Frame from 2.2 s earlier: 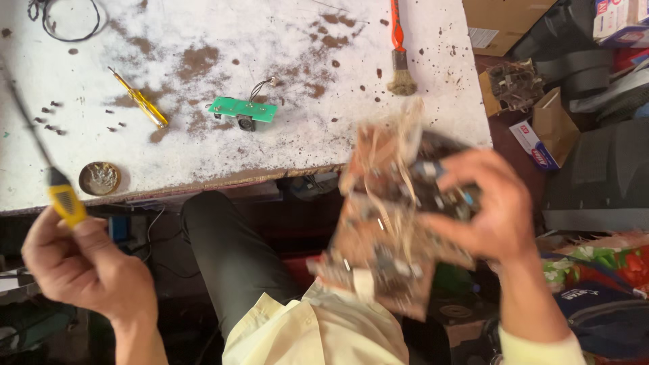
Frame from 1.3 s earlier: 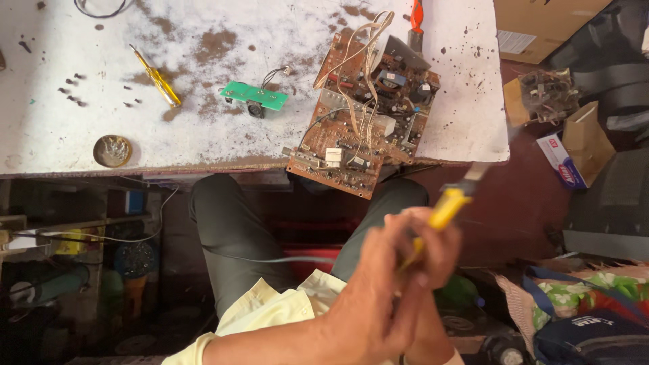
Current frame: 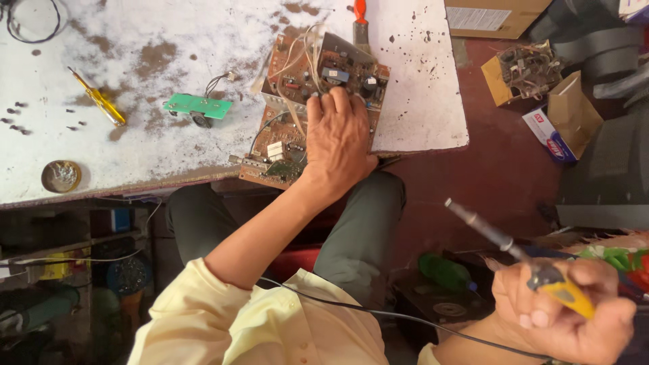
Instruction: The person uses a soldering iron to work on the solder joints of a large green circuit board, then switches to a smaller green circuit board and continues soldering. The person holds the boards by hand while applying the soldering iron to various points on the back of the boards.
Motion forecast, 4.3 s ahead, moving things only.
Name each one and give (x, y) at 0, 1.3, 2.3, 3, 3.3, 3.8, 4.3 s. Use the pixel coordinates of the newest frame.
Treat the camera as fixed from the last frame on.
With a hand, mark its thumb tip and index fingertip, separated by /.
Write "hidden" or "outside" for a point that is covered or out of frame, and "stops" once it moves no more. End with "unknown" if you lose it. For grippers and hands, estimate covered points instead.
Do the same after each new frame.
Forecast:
large green circuit board: (314, 107) (320, 101) (317, 87) (317, 89) (316, 93) (314, 100) (315, 102)
yellow-handled soldering iron: (553, 284) (495, 329) (416, 176) (406, 173) (401, 175) (403, 177) (407, 175)
left hand: (368, 159)/(345, 104) (255, 127)/(276, 86) (277, 109)/(288, 84) (277, 110)/(288, 85) (267, 108)/(288, 88) stops
right hand: (638, 315)/(580, 271) (558, 323)/(535, 291) (422, 192)/(433, 172) (409, 187)/(419, 169) (405, 188)/(414, 173) (409, 187)/(414, 175) (419, 185)/(420, 173)

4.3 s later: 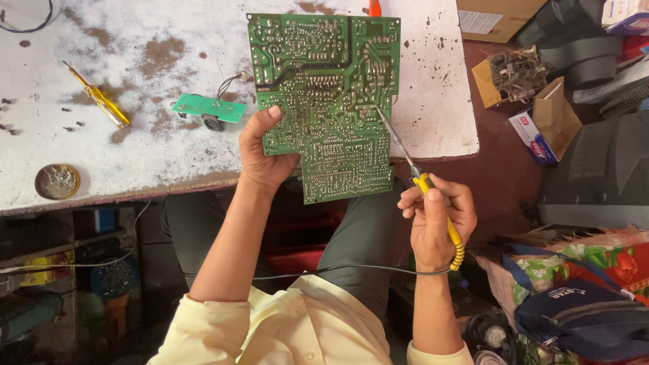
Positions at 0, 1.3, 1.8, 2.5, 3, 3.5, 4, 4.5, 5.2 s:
large green circuit board: (327, 104) (325, 104) (323, 106) (309, 101) (344, 96) (324, 107) stops
yellow-handled soldering iron: (421, 180) (419, 183) (457, 186) (105, 208) (93, 199) (438, 191) (411, 184) (420, 181) (435, 183)
left hand: (273, 111)/(296, 91) (272, 112)/(295, 92) (271, 112)/(290, 86) (300, 128)/(272, 91) (331, 142)/(299, 108) (277, 118)/(288, 86) (273, 116)/(293, 96) stops
right hand: (434, 192)/(434, 179) (431, 195)/(433, 181) (475, 191)/(459, 188) (117, 208)/(110, 195) (100, 207)/(96, 189) (452, 204)/(453, 184) (416, 195)/(423, 178) (430, 191)/(432, 174) (449, 194)/(448, 179)

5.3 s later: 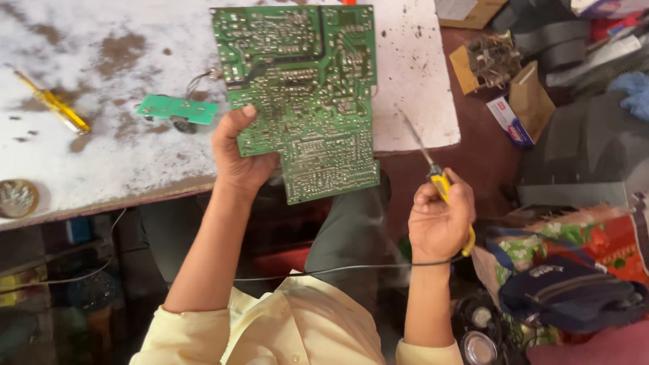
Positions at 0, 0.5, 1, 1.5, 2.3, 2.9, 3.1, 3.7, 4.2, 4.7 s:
yellow-handled soldering iron: (439, 179) (448, 183) (404, 179) (397, 175) (403, 173) (455, 186) (471, 186) (398, 169) (400, 168) (408, 163)
right hand: (460, 188)/(448, 173) (465, 189)/(454, 177) (411, 192)/(417, 174) (405, 186)/(410, 168) (413, 183)/(415, 168) (471, 192)/(460, 179) (492, 192)/(474, 179) (404, 181)/(409, 164) (408, 179)/(411, 163) (424, 171)/(417, 158)

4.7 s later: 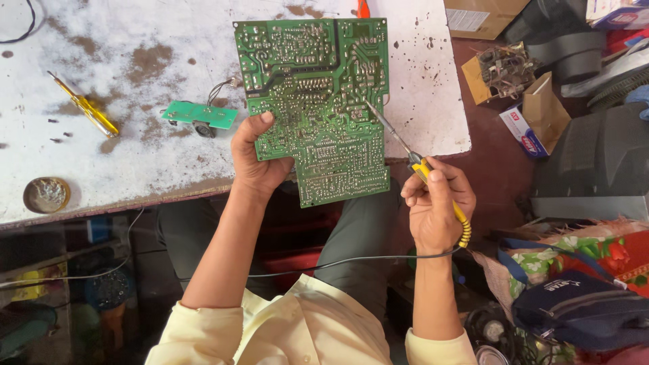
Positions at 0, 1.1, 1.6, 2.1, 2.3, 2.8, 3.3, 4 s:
large green circuit board: (317, 108) (317, 108) (320, 105) (356, 80) (317, 93) (331, 128) (315, 104) (323, 106)
yellow-handled soldering iron: (420, 167) (418, 171) (452, 184) (276, 174) (88, 211) (84, 201) (424, 166) (423, 174)
left hand: (266, 116)/(287, 94) (266, 118)/(286, 97) (269, 114)/(287, 90) (309, 94)/(308, 74) (319, 112)/(315, 88) (292, 130)/(280, 93) (268, 131)/(271, 104) (274, 115)/(290, 93)
right hand: (437, 175)/(430, 162) (431, 181)/(430, 167) (465, 188)/(454, 179) (291, 179)/(290, 167) (97, 213)/(90, 194) (95, 202)/(90, 186) (447, 173)/(444, 171) (432, 185)/(435, 169)

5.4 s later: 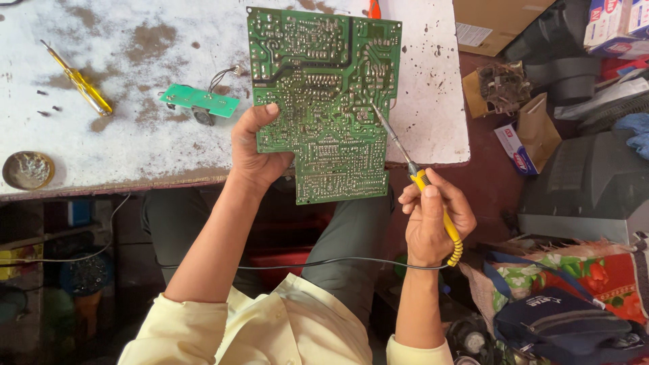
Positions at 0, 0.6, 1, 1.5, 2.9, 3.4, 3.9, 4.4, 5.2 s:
yellow-handled soldering iron: (419, 178) (448, 192) (446, 195) (419, 185) (451, 195) (448, 196) (414, 183) stops
right hand: (430, 189)/(431, 174) (467, 200)/(455, 186) (462, 203)/(454, 191) (426, 199)/(433, 182) (467, 200)/(456, 188) (463, 208)/(459, 191) (418, 194)/(426, 178) (417, 192)/(423, 177) (423, 190)/(426, 175)

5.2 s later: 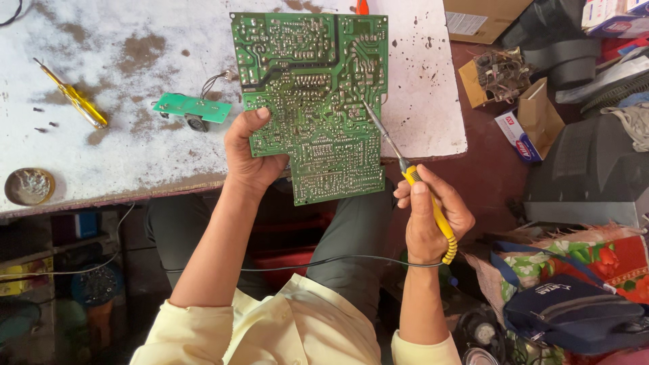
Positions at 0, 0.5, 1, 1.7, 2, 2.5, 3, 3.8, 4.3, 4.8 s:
yellow-handled soldering iron: (412, 174) (451, 185) (466, 192) (418, 179) (411, 181) (410, 181) (402, 183) (417, 181) (440, 185) (379, 213)
left hand: (262, 113)/(283, 91) (262, 113)/(285, 92) (263, 111)/(282, 85) (260, 110)/(283, 88) (261, 109)/(283, 88) (262, 111)/(285, 90) (262, 111)/(285, 89) (262, 113)/(285, 92) (264, 114)/(283, 87) (292, 146)/(268, 110)
right hand: (420, 183)/(422, 169) (469, 190)/(456, 177) (486, 198)/(469, 189) (426, 191)/(428, 174) (418, 194)/(421, 176) (414, 192)/(420, 175) (405, 194)/(413, 176) (426, 191)/(426, 174) (460, 190)/(449, 178) (400, 220)/(385, 202)

